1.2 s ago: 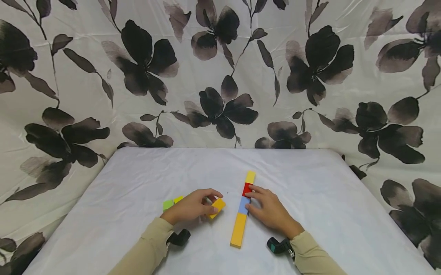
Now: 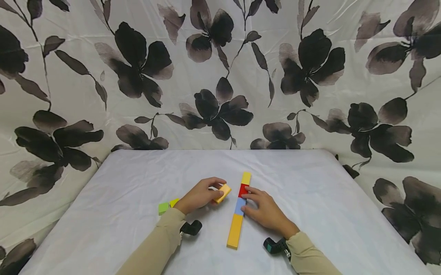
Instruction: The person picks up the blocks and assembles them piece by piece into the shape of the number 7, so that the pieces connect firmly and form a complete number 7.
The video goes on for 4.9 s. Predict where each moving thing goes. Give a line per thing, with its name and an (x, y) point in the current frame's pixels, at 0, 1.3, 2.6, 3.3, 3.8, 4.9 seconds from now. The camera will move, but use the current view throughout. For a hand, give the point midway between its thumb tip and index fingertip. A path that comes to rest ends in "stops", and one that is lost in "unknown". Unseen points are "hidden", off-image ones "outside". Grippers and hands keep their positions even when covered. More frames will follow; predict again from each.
golden yellow rectangular block: (222, 192) (229, 184) (232, 176) (234, 173) (236, 170) (239, 168)
left hand: (219, 187) (227, 182) (227, 176) (229, 172) (231, 170) (232, 166)

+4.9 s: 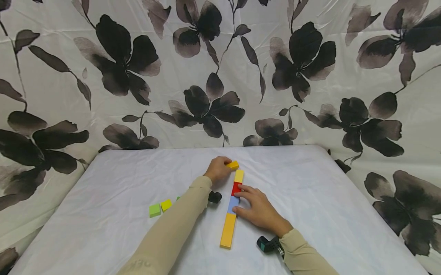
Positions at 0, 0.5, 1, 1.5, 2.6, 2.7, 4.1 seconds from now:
left hand: (225, 165) (225, 165) (227, 166) (228, 166) (229, 166) (229, 166) (213, 169)

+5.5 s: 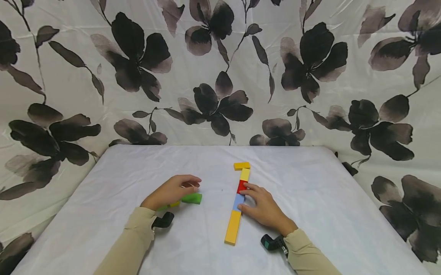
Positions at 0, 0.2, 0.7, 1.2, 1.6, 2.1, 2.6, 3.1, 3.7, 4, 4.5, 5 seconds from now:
green rectangular block: (192, 199) (192, 199) (192, 199) (192, 199) (192, 199) (191, 198) (191, 198) (192, 194) (193, 190) stops
left hand: (194, 184) (191, 184) (188, 186) (188, 190) (188, 193) (188, 196) (188, 197) (189, 193) (190, 190) stops

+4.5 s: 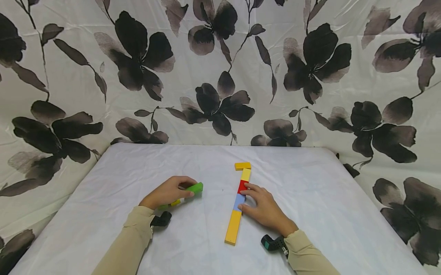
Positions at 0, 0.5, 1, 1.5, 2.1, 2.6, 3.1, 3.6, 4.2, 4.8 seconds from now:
green rectangular block: (194, 189) (196, 188) (197, 184) (199, 184) (201, 186) (204, 188) (211, 182) (213, 177) (217, 175) (222, 170)
left hand: (191, 188) (192, 187) (193, 183) (196, 183) (198, 185) (201, 185) (207, 180) (209, 176) (213, 174) (217, 169)

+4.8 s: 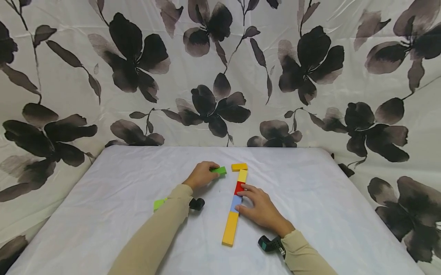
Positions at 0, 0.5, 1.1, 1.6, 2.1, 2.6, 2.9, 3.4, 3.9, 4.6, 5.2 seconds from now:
left hand: (213, 170) (215, 168) (218, 167) (219, 167) (219, 167) (219, 167) (219, 167) (219, 167) (216, 166) (213, 179) (203, 187)

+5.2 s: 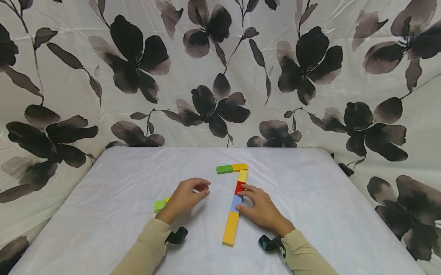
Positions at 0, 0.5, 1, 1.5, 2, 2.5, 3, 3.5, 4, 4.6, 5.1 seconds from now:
light green cube: (159, 206) (159, 206) (159, 206) (159, 206) (159, 206) (159, 206) (159, 206) (160, 205) (160, 205) (159, 197) (164, 195)
left hand: (204, 187) (198, 192) (178, 188) (162, 189) (159, 193) (158, 198) (158, 200) (159, 203) (158, 203) (158, 194) (162, 192)

